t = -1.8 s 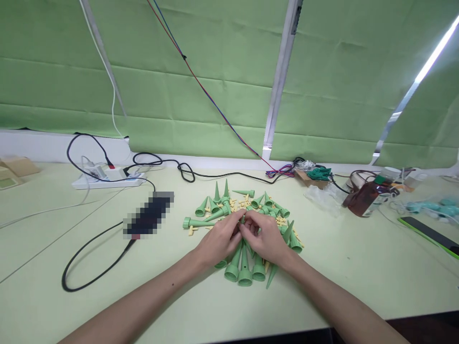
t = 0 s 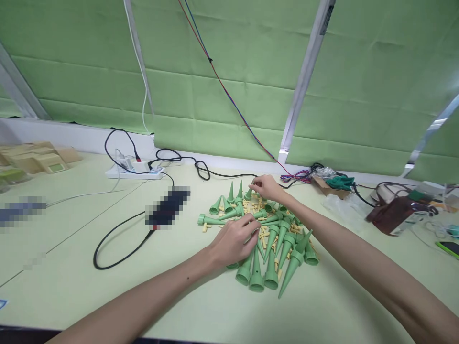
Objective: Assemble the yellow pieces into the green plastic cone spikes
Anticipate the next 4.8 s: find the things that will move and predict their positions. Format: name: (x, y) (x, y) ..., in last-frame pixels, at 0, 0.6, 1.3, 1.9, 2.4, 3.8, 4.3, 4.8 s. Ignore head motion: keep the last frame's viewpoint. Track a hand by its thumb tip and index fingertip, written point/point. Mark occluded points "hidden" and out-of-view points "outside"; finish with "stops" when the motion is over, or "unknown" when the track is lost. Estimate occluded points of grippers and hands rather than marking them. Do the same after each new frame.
green cone spike: (232, 213) (232, 213) (232, 213) (232, 213) (233, 212) (246, 200) (254, 204) (248, 211)
left hand: (257, 232)/(261, 232) (258, 234)/(261, 236) (258, 236)/(261, 237) (260, 238)/(264, 239) (260, 239)/(264, 239) (258, 235)/(262, 237) (246, 203)/(248, 212) (256, 209)/(251, 218)
right hand: (250, 186)/(255, 192) (250, 186)/(256, 192) (253, 200)/(261, 206) (247, 205)/(235, 199) (249, 206)/(240, 202) (251, 206)/(252, 206) (260, 213)/(253, 212) (251, 225)/(254, 216)

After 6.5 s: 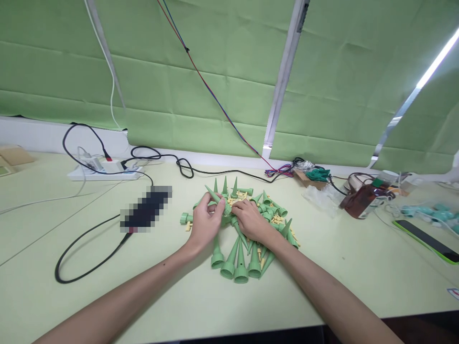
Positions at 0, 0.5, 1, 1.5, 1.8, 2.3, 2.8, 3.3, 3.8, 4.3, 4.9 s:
green cone spike: (219, 203) (221, 204) (222, 203) (221, 202) (222, 202) (224, 203) (225, 205) (226, 206) stops
right hand: (239, 215)/(231, 216) (241, 217)/(231, 217) (241, 217)/(232, 217) (239, 219)/(232, 218) (241, 219)/(231, 214) (248, 214)/(231, 204) (244, 212)/(232, 209) (242, 213)/(232, 210) (241, 213)/(233, 209) stops

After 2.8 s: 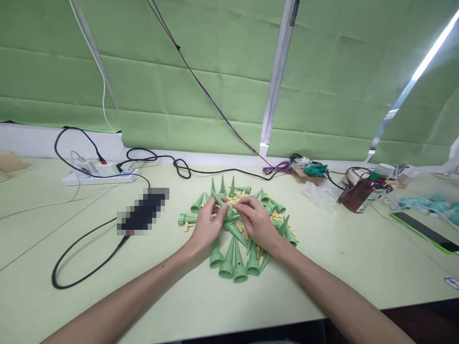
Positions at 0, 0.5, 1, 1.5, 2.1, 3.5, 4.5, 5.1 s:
green cone spike: (222, 204) (223, 205) (223, 205) (225, 206) (225, 207) (229, 213) (232, 213) (237, 214)
small yellow valve piece: (232, 204) (233, 207) (234, 209) (235, 210) (236, 209) (238, 210) (240, 207) (245, 209)
left hand: (229, 203)/(229, 202) (231, 206)/(231, 205) (231, 206)/(232, 206) (232, 208)/(232, 208) (231, 208)/(232, 208) (233, 216)/(240, 209) (232, 203)/(230, 214) (235, 210)/(236, 209)
right hand: (241, 211)/(229, 208) (239, 212)/(228, 209) (238, 212)/(230, 208) (237, 212)/(232, 213) (237, 213)/(232, 211) (241, 209)/(244, 221) (244, 207)/(243, 216) (248, 204)/(252, 220)

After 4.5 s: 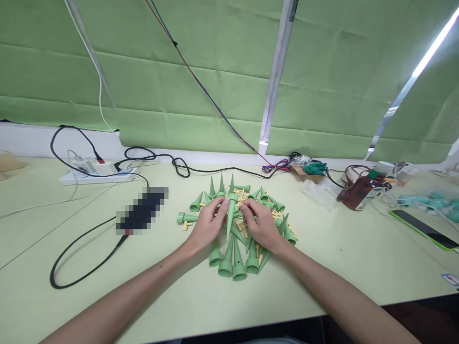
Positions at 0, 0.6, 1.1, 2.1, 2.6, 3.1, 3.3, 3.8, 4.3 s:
green cone spike: (231, 212) (236, 213) (240, 204) (236, 206) (239, 209) (238, 205) (237, 208) (240, 215) (238, 210)
left hand: (231, 202)/(229, 213) (234, 208)/(235, 207) (232, 208)/(235, 198) (235, 213)/(235, 216) (235, 215)/(240, 212) (234, 211)/(232, 204) (233, 206)/(232, 211) (238, 210)/(231, 220) (239, 216)/(239, 208)
right hand: (243, 206)/(242, 215) (247, 203)/(252, 219) (250, 202)/(253, 217) (245, 205)/(251, 218) (247, 204)/(256, 218) (247, 202)/(253, 216) (248, 202)/(250, 214) (247, 204)/(249, 215) (248, 203)/(254, 218)

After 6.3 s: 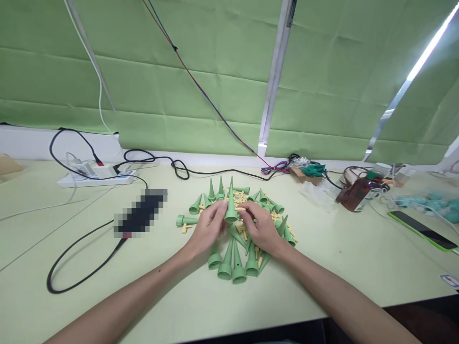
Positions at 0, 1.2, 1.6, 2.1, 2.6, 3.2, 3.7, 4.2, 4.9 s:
green cone spike: (231, 206) (234, 215) (235, 215) (237, 212) (237, 213) (238, 209) (235, 212) (234, 208) (234, 206)
left hand: (229, 203)/(229, 216) (236, 222)/(239, 220) (232, 222)/(241, 216) (228, 208)/(231, 208) (237, 213)/(234, 211) (235, 217)/(237, 208) (229, 204)/(228, 220) (235, 210)/(234, 220) (238, 216)/(235, 212)
right hand: (242, 211)/(237, 212) (241, 211)/(249, 223) (241, 210)/(249, 222) (245, 206)/(245, 215) (245, 207)/(246, 216) (247, 208)/(250, 220) (244, 208)/(241, 215) (243, 209)/(240, 213) (243, 208)/(246, 219)

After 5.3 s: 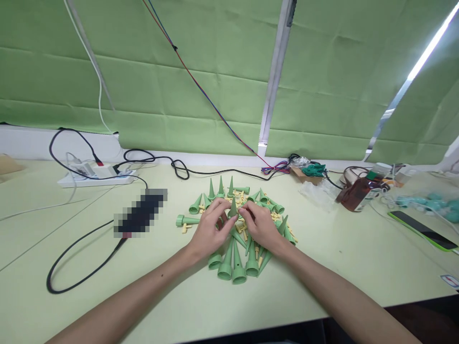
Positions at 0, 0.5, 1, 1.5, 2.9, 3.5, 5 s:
left hand: (235, 217)/(236, 212) (234, 217)/(239, 212) (230, 218)/(240, 213) (232, 206)/(230, 218) (238, 218)/(237, 214) (235, 210)/(234, 198) (234, 210)/(234, 200)
right hand: (241, 209)/(242, 218) (241, 209)/(246, 221) (240, 208)/(249, 221) (244, 205)/(247, 217) (245, 206)/(251, 220) (240, 207)/(247, 219) (239, 213)/(243, 220)

